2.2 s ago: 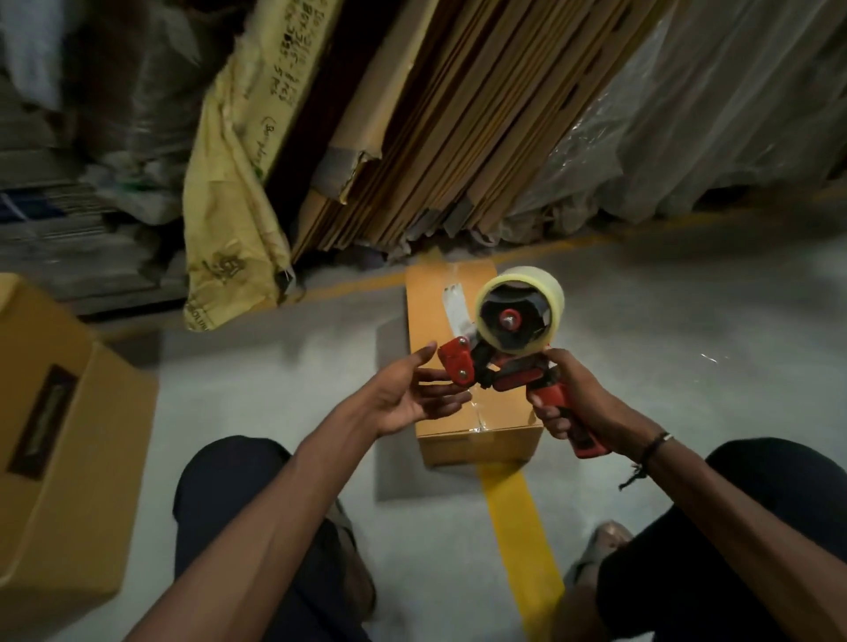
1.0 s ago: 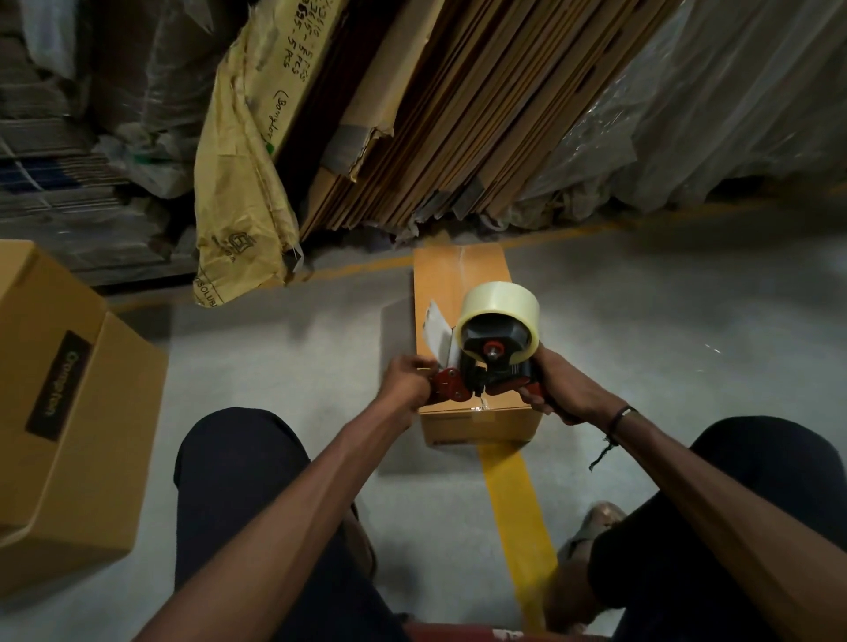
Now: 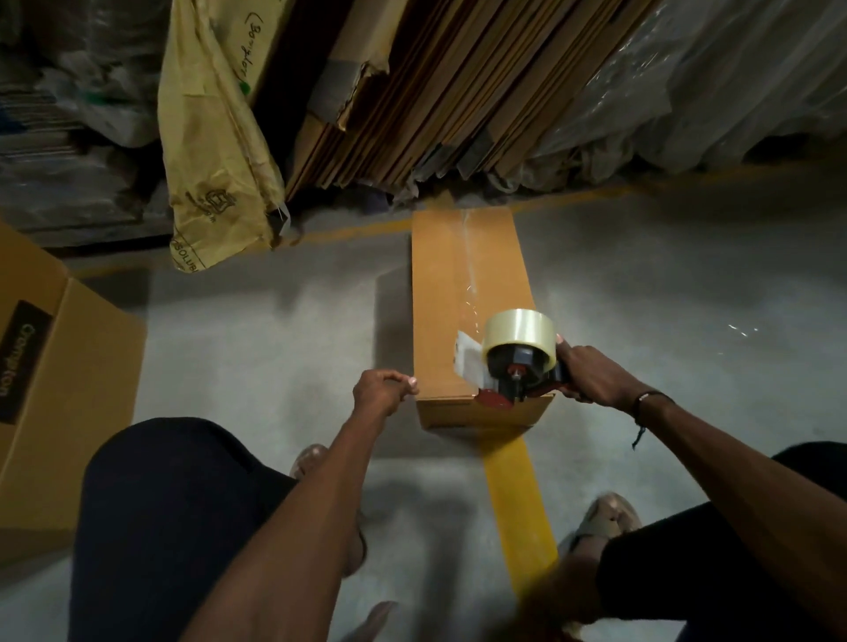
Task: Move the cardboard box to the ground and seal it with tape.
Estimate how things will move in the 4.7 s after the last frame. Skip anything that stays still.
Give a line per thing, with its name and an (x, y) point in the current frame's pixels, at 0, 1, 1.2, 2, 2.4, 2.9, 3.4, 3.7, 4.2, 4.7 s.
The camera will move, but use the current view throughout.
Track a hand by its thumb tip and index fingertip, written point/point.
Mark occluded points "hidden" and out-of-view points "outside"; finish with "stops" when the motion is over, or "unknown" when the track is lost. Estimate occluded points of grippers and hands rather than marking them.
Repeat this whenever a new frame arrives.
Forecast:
red tape dispenser with clear tape roll: (513, 365) (485, 379) (485, 381) (491, 382) (568, 374) (569, 374) (578, 379) (578, 379) (578, 378) (611, 363)
left hand: (416, 381)/(410, 385) (417, 392)/(407, 397) (413, 392)/(396, 398) (435, 391)/(419, 393) (436, 391)/(417, 389) (517, 396)/(524, 379) (569, 331)/(558, 370) (587, 352)/(551, 367) (583, 340)/(555, 363) (546, 385)/(540, 378)
right hand: (555, 349)/(553, 369) (515, 352)/(540, 390) (515, 353)/(540, 388) (525, 353)/(549, 383) (600, 345)/(624, 380) (604, 347)/(624, 381) (613, 355)/(635, 388) (610, 352)/(629, 383) (610, 351)/(631, 381) (641, 372)/(649, 400)

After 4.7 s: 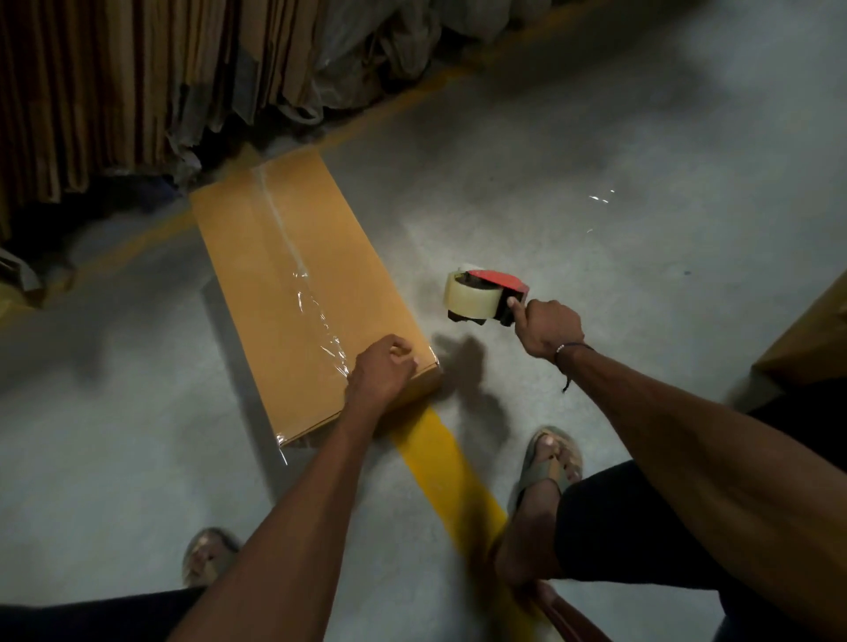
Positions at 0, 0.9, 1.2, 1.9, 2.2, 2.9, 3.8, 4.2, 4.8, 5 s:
red tape dispenser with clear tape roll: (486, 297) (487, 353) stops
left hand: (419, 361)/(411, 355) (415, 370)/(412, 349) (417, 372)/(414, 347) (415, 372)/(412, 346) (399, 380)/(405, 354) (365, 401)/(363, 392) (278, 451)/(285, 405) (304, 461)/(270, 417) (284, 441)/(269, 406) (301, 439)/(261, 416)
right hand: (515, 300)/(533, 324) (493, 351)/(508, 350) (425, 344)/(430, 356) (435, 360)/(441, 346) (451, 354)/(442, 349) (376, 390)/(376, 379) (418, 373)/(396, 362) (417, 375)/(402, 368) (422, 365)/(407, 361) (425, 372)/(404, 365)

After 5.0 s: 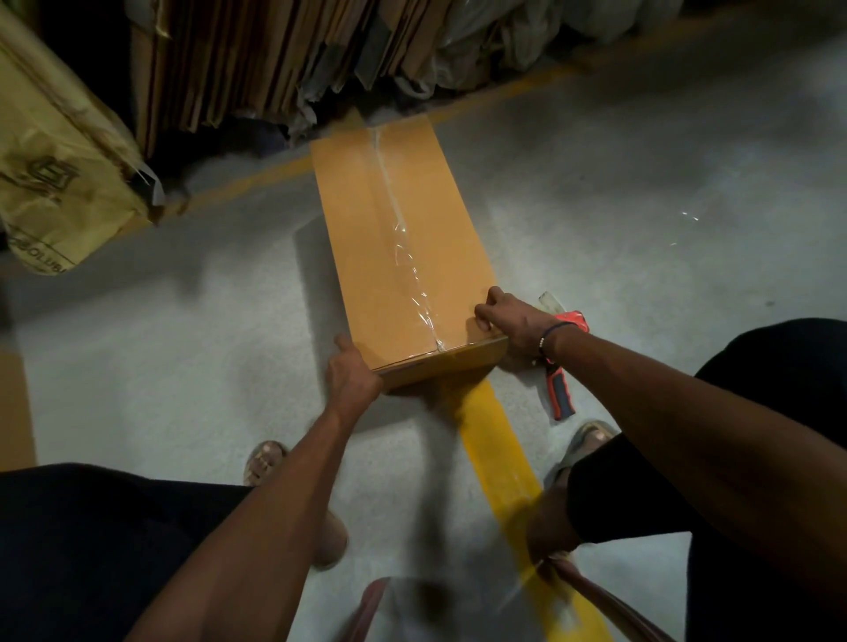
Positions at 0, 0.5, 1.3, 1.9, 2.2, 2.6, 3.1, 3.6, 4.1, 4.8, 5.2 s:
brown cardboard box with taped seam: (404, 249) (404, 249) (404, 249) (404, 249) (404, 249) (404, 249) (404, 249) (404, 249) (404, 249) (406, 253) (410, 299)
left hand: (381, 373)/(350, 345) (364, 376)/(365, 335) (378, 377)/(362, 342) (388, 382)/(357, 338) (426, 331)/(346, 322) (415, 313)/(342, 323) (416, 300)/(335, 306) (390, 257)/(326, 283) (401, 233)/(332, 242) (397, 272)/(326, 253) (401, 331)/(342, 315)
right hand: (501, 338)/(483, 327) (498, 329)/(485, 328) (501, 329)/(494, 327) (495, 352)/(492, 325) (443, 324)/(491, 274) (436, 310)/(492, 285) (423, 288)/(486, 271) (428, 270)/(487, 267) (423, 261)/(480, 244) (424, 265)/(480, 247) (433, 321)/(486, 297)

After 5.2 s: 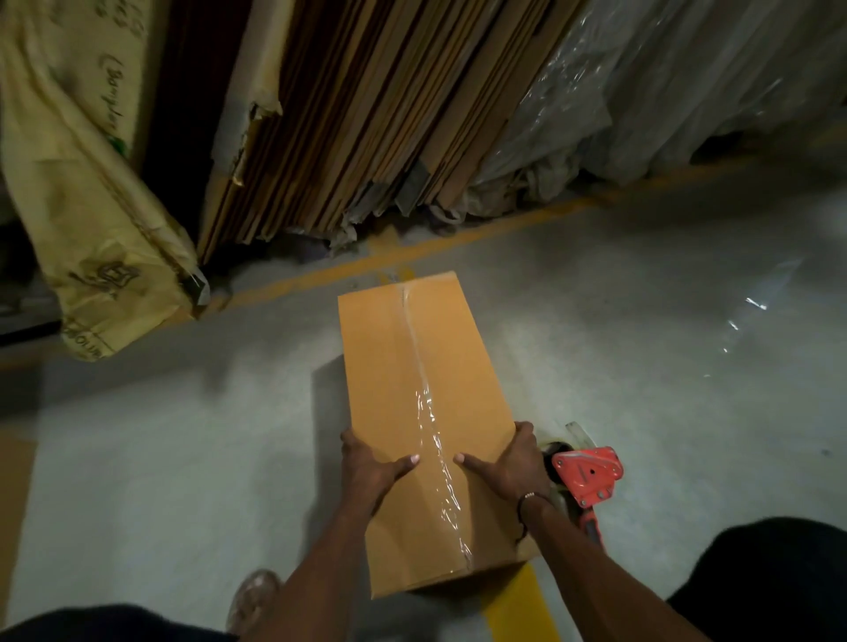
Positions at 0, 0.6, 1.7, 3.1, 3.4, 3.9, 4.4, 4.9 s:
brown cardboard box with taped seam: (431, 426) (422, 459) outside outside outside outside outside outside
left hand: (419, 462)/(360, 436) (378, 464)/(335, 476) (590, 56)/(373, 1) outside outside outside outside outside
right hand: (455, 456)/(511, 430) (462, 437)/(501, 425) outside outside outside outside outside outside

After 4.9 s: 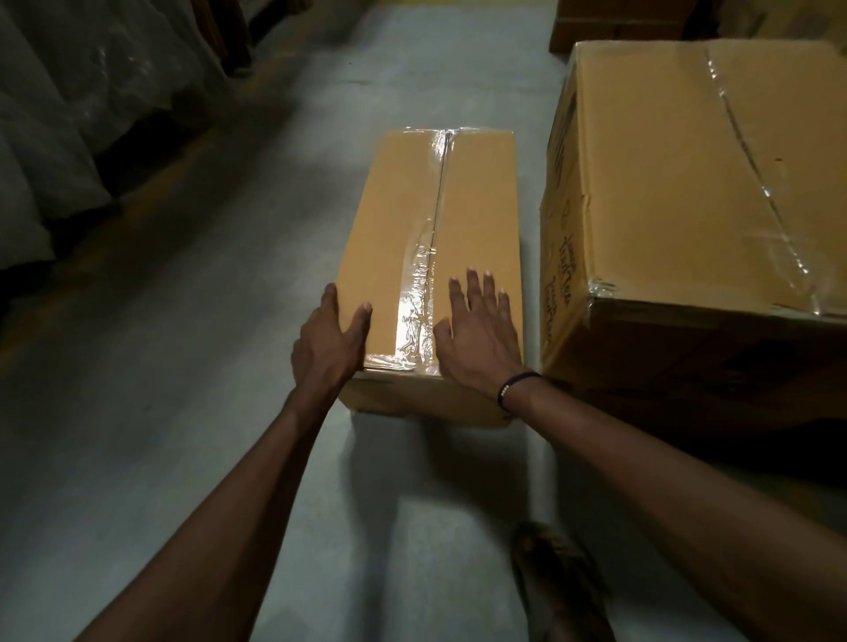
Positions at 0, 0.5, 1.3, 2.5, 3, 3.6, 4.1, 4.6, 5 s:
brown cardboard box with taped seam: (431, 267) (447, 267) (439, 290) stops

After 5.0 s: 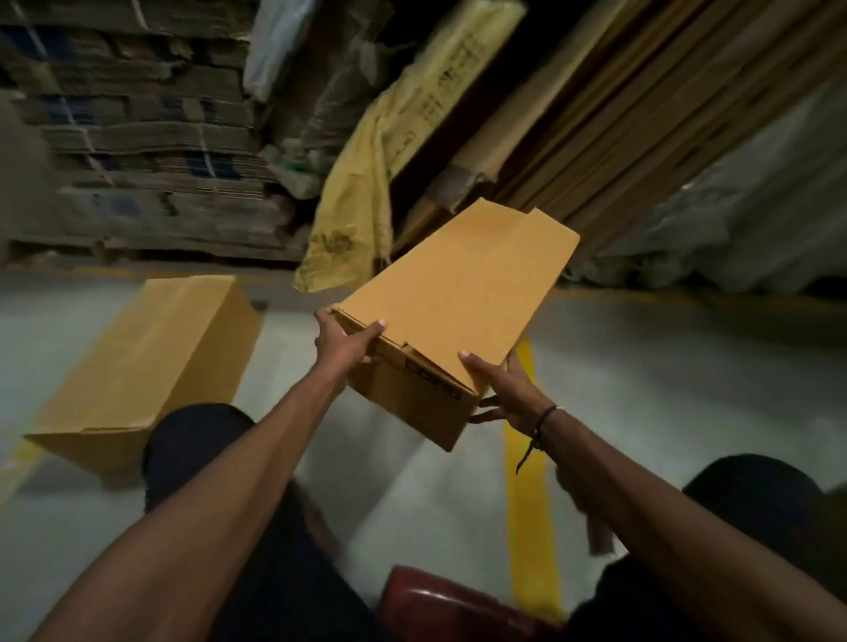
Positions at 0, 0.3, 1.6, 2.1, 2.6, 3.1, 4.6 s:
red tape dispenser with clear tape roll: (621, 479) (621, 479) (621, 479) (621, 479) (621, 479) (621, 479) (662, 467)
brown cardboard box with loose flaps and black label: (457, 311) (529, 347) (528, 371) (517, 373) (519, 378) (522, 377) (511, 385)
left hand: (387, 321)/(342, 308) (462, 354)/(428, 336) (478, 414)/(449, 380) (447, 394)/(424, 362) (457, 418)/(427, 362) (462, 416)/(433, 359) (573, 436)/(593, 404)
right hand: (456, 357)/(488, 345) (518, 391)/(550, 392) (515, 416)/(555, 397) (489, 418)/(506, 407) (500, 435)/(496, 375) (502, 425)/(506, 376) (696, 483)/(674, 508)

